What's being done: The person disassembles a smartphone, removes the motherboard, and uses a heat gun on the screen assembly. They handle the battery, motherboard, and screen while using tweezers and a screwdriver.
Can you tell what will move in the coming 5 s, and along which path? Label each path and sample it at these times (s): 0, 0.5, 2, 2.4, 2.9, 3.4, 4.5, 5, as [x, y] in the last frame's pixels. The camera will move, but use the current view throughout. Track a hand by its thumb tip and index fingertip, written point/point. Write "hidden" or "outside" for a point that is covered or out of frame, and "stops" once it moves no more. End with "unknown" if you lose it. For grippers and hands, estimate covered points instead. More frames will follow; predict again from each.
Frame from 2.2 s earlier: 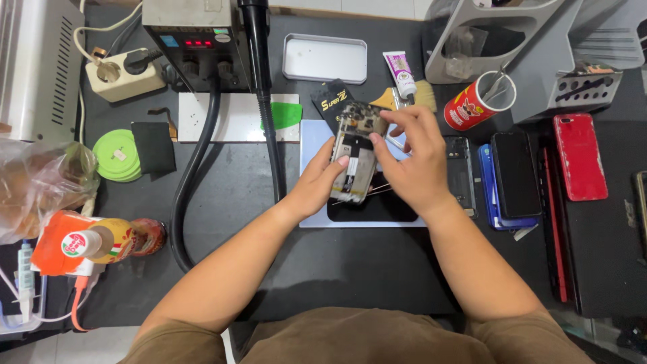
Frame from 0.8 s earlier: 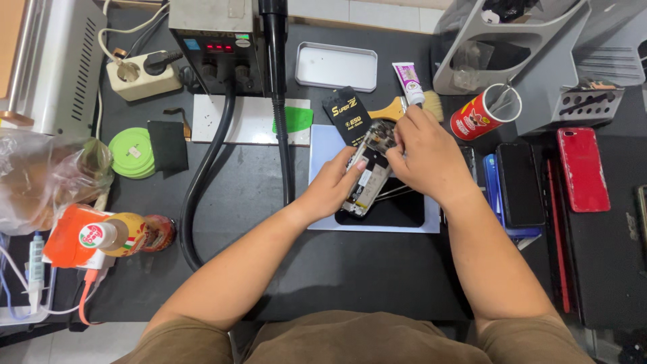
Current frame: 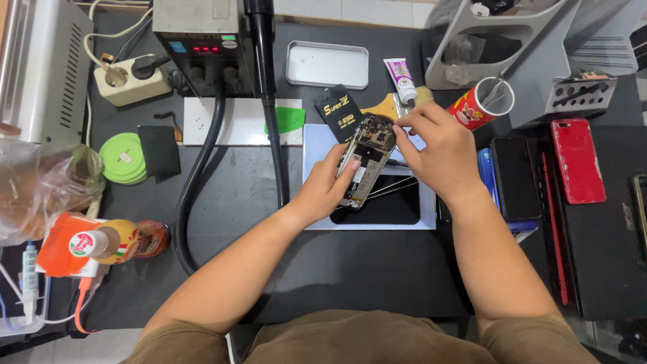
phone chassis with battery: [366, 162] [363, 162] [352, 150] [348, 147] [348, 142] [352, 148] [378, 198] [377, 208]
phone motherboard: [377, 131] [374, 131] [434, 170] [418, 181] [397, 196] [408, 187] [432, 163] [411, 170]
metal tweezers: [389, 188] [389, 188] [389, 188] [389, 188] [369, 213] [389, 178] [417, 136] [384, 162]
left hand: [356, 163]/[357, 151] [355, 161]/[355, 151] [368, 177]/[334, 127] [359, 180]/[333, 121] [346, 178]/[336, 120] [347, 182]/[335, 121] [352, 221]/[386, 182] [355, 231]/[385, 191]
right hand: [396, 130]/[400, 126] [391, 130]/[400, 126] [439, 145]/[423, 149] [415, 175]/[404, 174] [383, 202]/[385, 194] [395, 190]/[401, 183] [418, 145]/[427, 144] [395, 166]/[401, 158]

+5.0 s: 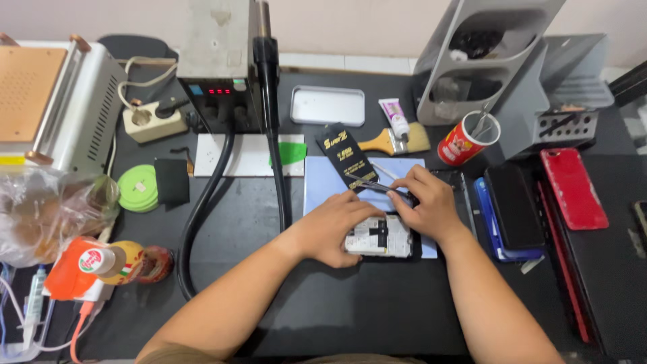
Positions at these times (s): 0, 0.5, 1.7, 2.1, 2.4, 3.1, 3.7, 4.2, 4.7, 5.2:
phone chassis with battery: [376, 237] [360, 235] stops
phone motherboard: [406, 197] [398, 204] [360, 176] [360, 176] [360, 178] [362, 177] [355, 188] stops
metal tweezers: [378, 187] [372, 210] [361, 198] stops
left hand: [354, 259]/[382, 217] [369, 229]/[370, 203] [349, 183]/[351, 176] [355, 194]/[348, 168] [352, 191]/[345, 167] [350, 195]/[336, 168] [353, 201]/[354, 167] [350, 199]/[354, 167] [347, 195]/[349, 164] [350, 196]/[349, 161]
right hand: [390, 194]/[396, 186] [385, 207]/[386, 201] [375, 188]/[378, 167] [374, 189]/[381, 168] [371, 192]/[381, 165] [371, 189]/[379, 172] [365, 200]/[366, 188] stops

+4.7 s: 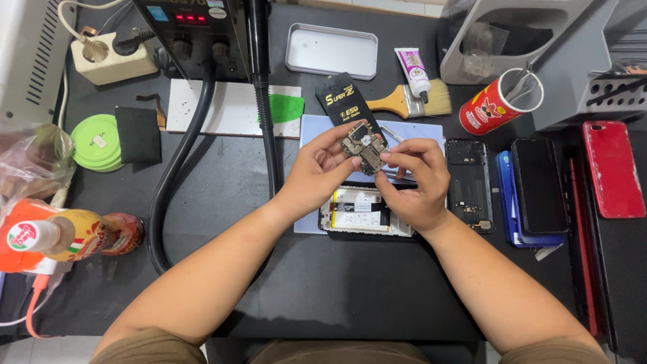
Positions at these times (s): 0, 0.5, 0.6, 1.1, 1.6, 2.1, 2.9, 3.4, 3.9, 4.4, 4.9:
phone motherboard: [366, 148] [368, 147] [368, 148] [371, 153] [369, 154] [371, 153] [377, 154] [375, 158] [376, 160] [371, 162] [370, 164]
left hand: [357, 161]/[362, 122] [361, 163]/[363, 119] [361, 165]/[361, 121] [360, 159]/[356, 135] [363, 167]/[360, 135] [364, 166]/[362, 135] [367, 168]/[364, 136] [363, 160]/[361, 142] [363, 158]/[361, 151] stops
right hand: [378, 169]/[385, 155] [381, 167]/[387, 154] [380, 167]/[386, 154] [385, 162]/[392, 148] [388, 159]/[395, 144] [381, 162]/[397, 132] [384, 159]/[391, 140] [382, 161]/[386, 147] [375, 168]/[385, 150] [365, 180]/[378, 155] [365, 179]/[376, 152]

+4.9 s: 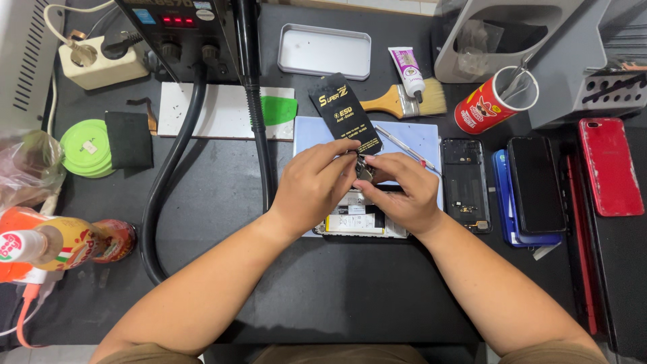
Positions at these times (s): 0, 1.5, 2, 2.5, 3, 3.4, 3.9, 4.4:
left hand: [352, 167]/[352, 154] [338, 149]/[332, 145] [362, 171]/[354, 144] [359, 167]/[353, 138] [365, 179]/[356, 140] [356, 175]/[353, 136] [353, 166]/[350, 133] [354, 168]/[352, 138]
right hand: [358, 183]/[369, 156] [370, 166]/[378, 147] [369, 167]/[369, 155] [363, 172]/[365, 159] [367, 172]/[365, 160] [367, 170]/[372, 161] [383, 165]/[386, 158] [465, 156]/[472, 149]

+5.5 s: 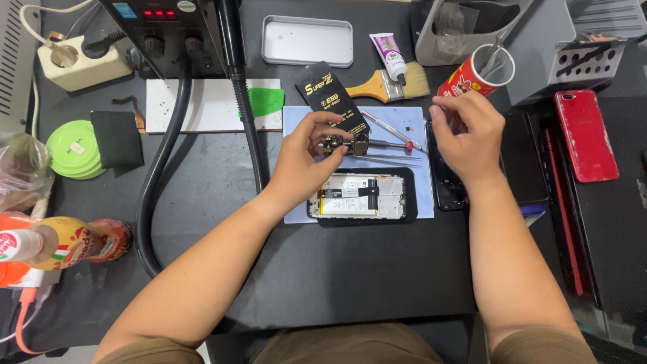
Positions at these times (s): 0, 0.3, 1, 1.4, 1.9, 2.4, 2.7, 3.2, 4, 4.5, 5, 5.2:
phone motherboard: [343, 145] [346, 141] [353, 137] [356, 137] [357, 137] [360, 140] [364, 141] [367, 145] [371, 146] [371, 143] stops
left hand: [342, 151]/[339, 123] [344, 149]/[340, 120] [341, 145]/[338, 122] [338, 150]/[340, 135] [336, 147]/[339, 135] [330, 159]/[341, 139] [332, 164]/[345, 142] [336, 168]/[348, 149] [339, 170]/[350, 150] [340, 167]/[349, 147] [340, 164]/[349, 144] [345, 160]/[352, 139]
right hand: [433, 107]/[437, 98] [358, 154]/[361, 127] [368, 137]/[367, 128] [370, 136]/[369, 128] [372, 134]/[370, 127] [375, 133]/[373, 129] [378, 128]/[375, 122] [381, 126]/[378, 122] [383, 124]/[380, 121] stops

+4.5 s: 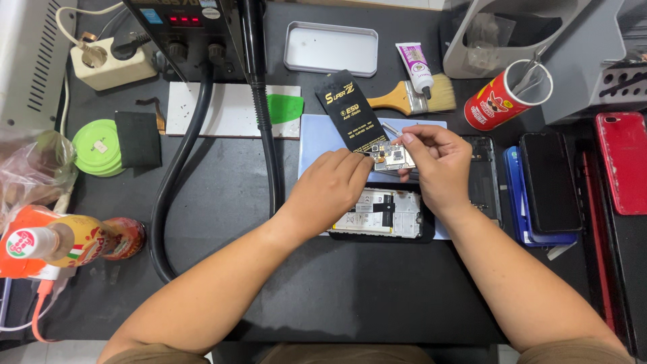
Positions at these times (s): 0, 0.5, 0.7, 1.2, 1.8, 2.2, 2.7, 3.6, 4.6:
phone motherboard: [390, 157] [389, 156] [390, 152] [377, 154] [369, 154] [370, 157] [370, 159] [367, 139] [369, 140]
left hand: [357, 180]/[367, 161] [356, 177]/[367, 157] [362, 173]/[371, 153] [368, 171]/[368, 141] [364, 171]/[365, 142] [367, 174]/[369, 144] [370, 174]/[371, 144] [356, 158]/[352, 123] [360, 161]/[356, 124]
right hand: [407, 137]/[403, 132] [405, 137]/[402, 133] [408, 136]/[404, 131] [391, 148]/[388, 142] [371, 166]/[371, 155] [372, 168]/[375, 160] [372, 168]/[376, 159] [435, 147]/[436, 143] [430, 158]/[423, 148]

